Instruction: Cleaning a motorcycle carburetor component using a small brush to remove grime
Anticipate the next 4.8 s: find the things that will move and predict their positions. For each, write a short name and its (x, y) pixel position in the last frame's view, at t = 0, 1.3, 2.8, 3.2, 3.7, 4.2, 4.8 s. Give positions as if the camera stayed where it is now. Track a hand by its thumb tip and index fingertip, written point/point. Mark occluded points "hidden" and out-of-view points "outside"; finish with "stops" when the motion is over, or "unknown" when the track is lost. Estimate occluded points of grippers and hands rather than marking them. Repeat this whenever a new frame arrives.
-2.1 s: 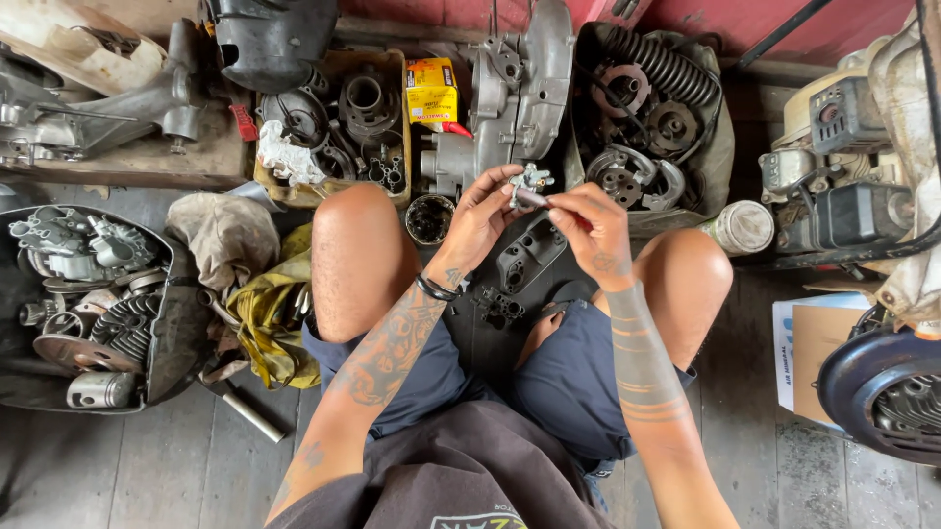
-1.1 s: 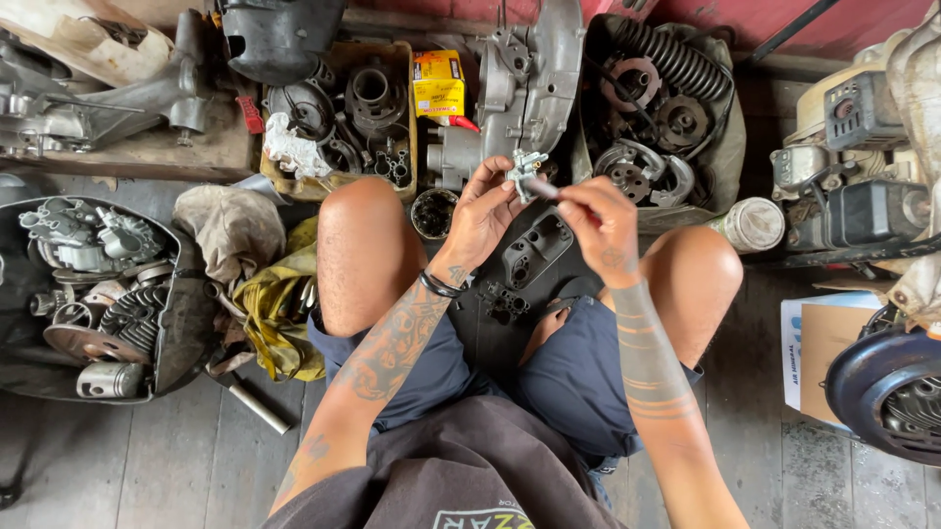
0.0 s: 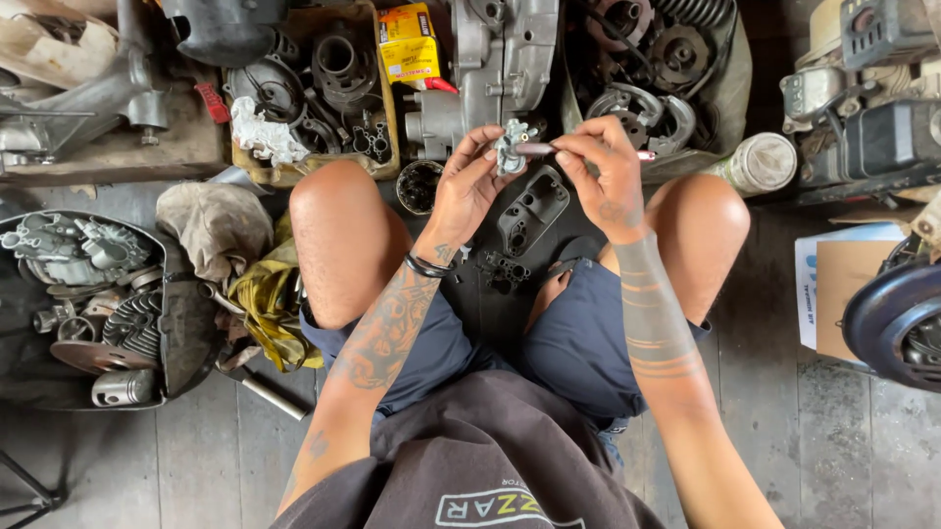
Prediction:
small red-handled brush: (584, 151) (568, 168) (577, 151) stops
left hand: (494, 150)/(501, 129) (496, 142)/(508, 126) (516, 166)/(507, 121) stops
right hand: (560, 152)/(555, 146) (545, 165)/(543, 158) (564, 157)/(565, 145) stops

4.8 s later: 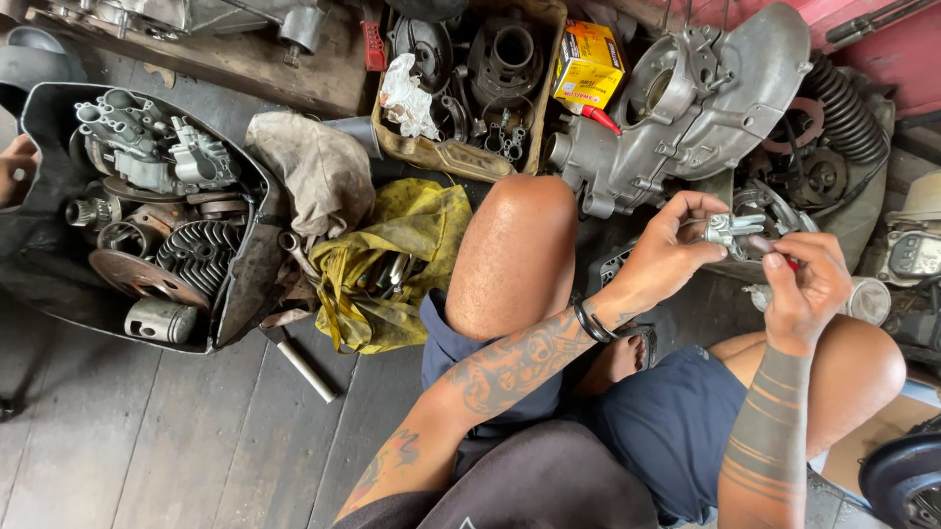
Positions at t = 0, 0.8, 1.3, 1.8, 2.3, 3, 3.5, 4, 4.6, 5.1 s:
small red-handled brush: (790, 260) (784, 262) (782, 269) (768, 275) (768, 277) (782, 268) (774, 272) (786, 274) (789, 267) (764, 276)
left hand: (718, 256)/(723, 212) (703, 251)/(708, 205) (721, 241)/(720, 196) (726, 237)/(735, 196) (707, 232)/(723, 196) (721, 233)/(730, 192) (725, 234)/(734, 192) (718, 229)/(724, 188) (706, 225)/(721, 189) (702, 229)/(720, 192)
right hand: (772, 259)/(773, 248) (762, 260)/(767, 249) (761, 260)/(762, 254) (746, 270)/(746, 263) (745, 268)/(744, 260) (757, 260)/(757, 252) (753, 261)/(750, 253) (760, 266)/(761, 257) (771, 262)/(772, 255) (745, 265)/(742, 257)

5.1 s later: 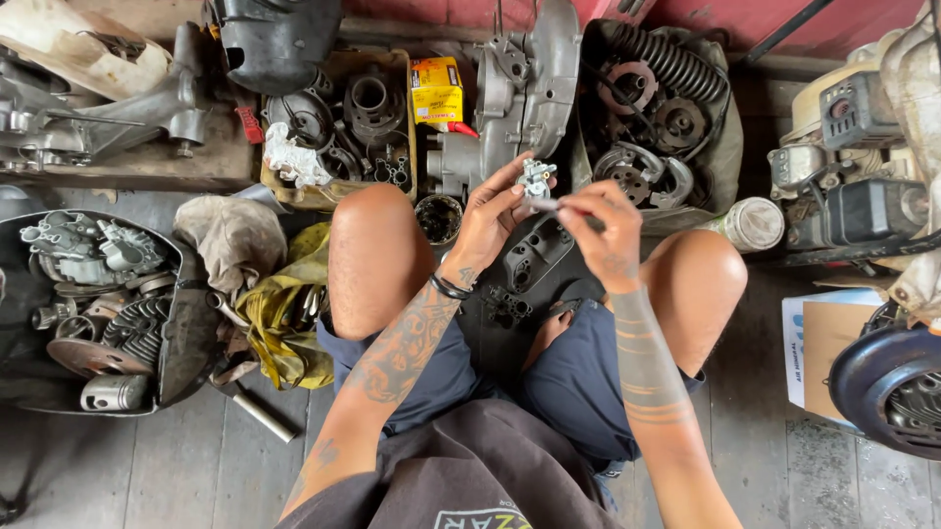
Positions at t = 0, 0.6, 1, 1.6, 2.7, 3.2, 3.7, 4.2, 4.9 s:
left hand: (522, 188)/(529, 154) (521, 184)/(530, 157) (524, 190)/(528, 156) (532, 199)/(527, 163) (548, 204)/(534, 170) (534, 187)/(519, 155) (531, 183)/(521, 155) (532, 185)/(532, 163) (521, 176)/(519, 155)

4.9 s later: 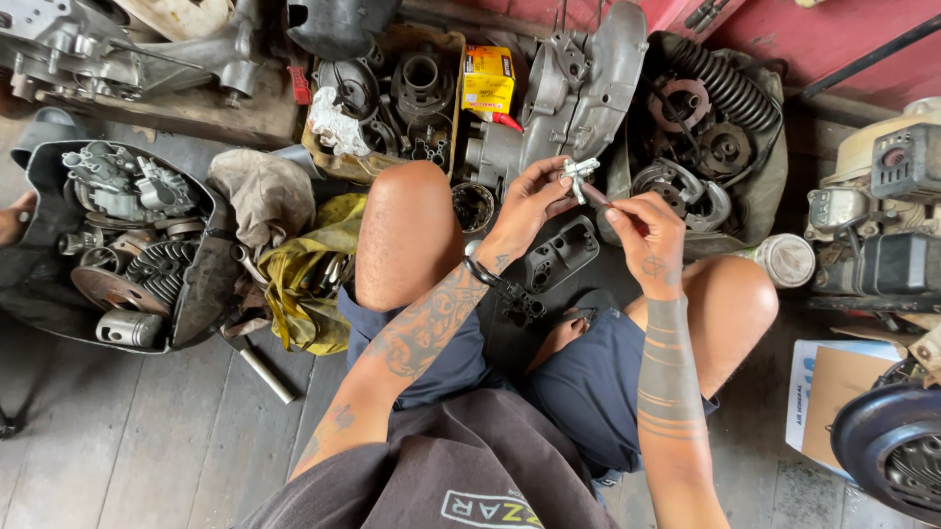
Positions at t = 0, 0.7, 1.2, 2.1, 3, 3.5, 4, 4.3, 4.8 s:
small red-handled brush: (625, 213) (628, 213) (625, 216) (619, 219) (631, 218) (646, 214) (620, 225) (622, 225) (645, 215)
right hand: (608, 211)/(610, 208) (613, 210)/(615, 209) (606, 209)/(604, 205) (596, 219)/(602, 210) (606, 217)/(609, 210) (619, 209)/(625, 201) (595, 226)/(600, 216) (596, 223)/(600, 215) (618, 212)/(624, 203)

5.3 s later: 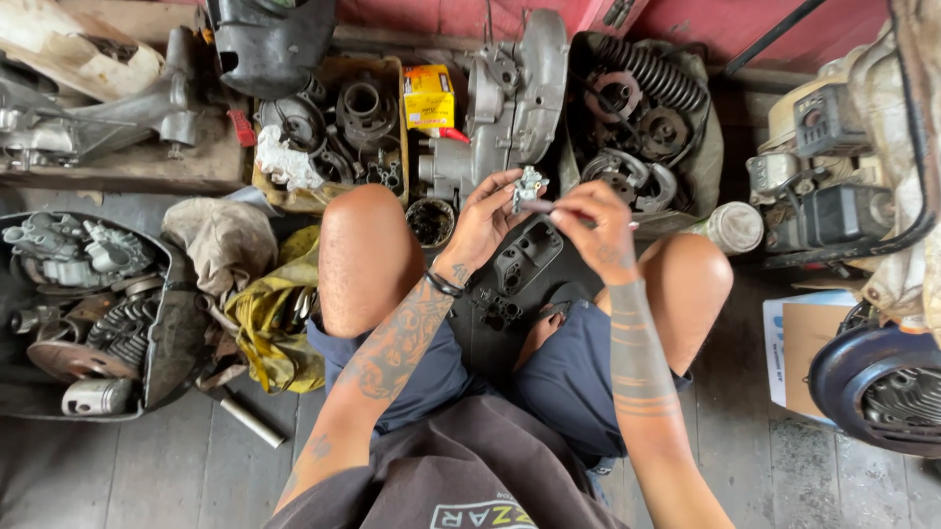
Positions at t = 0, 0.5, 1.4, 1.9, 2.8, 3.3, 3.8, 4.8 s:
small silver carburetor part: (529, 187) (528, 193) (529, 200) (384, 167) (346, 251) (223, 144) (660, 108) (586, 201)
small red-handled brush: (578, 215) (593, 210) (594, 219) (645, 234) (653, 290) (844, 228) (929, 167) (717, 153)
left hand: (513, 187)/(523, 171) (510, 190)/(520, 176) (511, 195)/(519, 181) (350, 161)/(376, 137) (328, 259)/(337, 220) (169, 134)/(267, 92) (673, 41)/(692, 99) (583, 188)/(600, 180)
right hand: (553, 216)/(556, 208) (568, 210)/(573, 202) (573, 218)/(577, 210) (612, 230)/(617, 218) (636, 294)/(644, 278) (860, 206)/(881, 185) (920, 190)/(900, 144) (704, 152)/(714, 153)

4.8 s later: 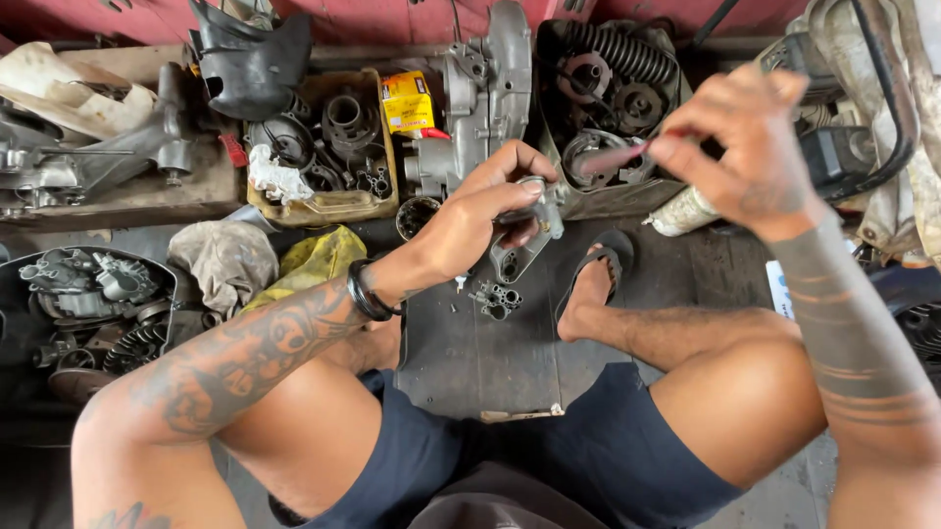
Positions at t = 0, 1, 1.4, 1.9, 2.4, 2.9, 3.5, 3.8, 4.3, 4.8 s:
small silver carburetor part: (535, 204) (553, 184) (554, 191) (542, 176) (542, 184) (537, 186) (536, 190) (540, 199) (548, 208) (546, 207)
small red-handled brush: (662, 145) (673, 112) (669, 151) (656, 153) (661, 155) (649, 161) (652, 159) (653, 163) (662, 162) (667, 169)
left hand: (530, 192)/(547, 183) (543, 208)/(567, 147) (548, 220)/(569, 140) (535, 208)/(549, 143) (531, 215)/(547, 144) (532, 214)/(548, 160) (530, 218)/(545, 169) (530, 228)/(547, 176) (535, 239)/(555, 186) (534, 237)/(552, 186)
right hand: (648, 145)/(661, 146) (651, 126)/(663, 121) (658, 165)/(670, 147) (645, 161)/(662, 151) (647, 157)/(674, 155) (630, 164)/(671, 159) (633, 163)/(675, 158) (636, 162)/(679, 160) (649, 163)/(679, 168) (653, 173)/(680, 173)

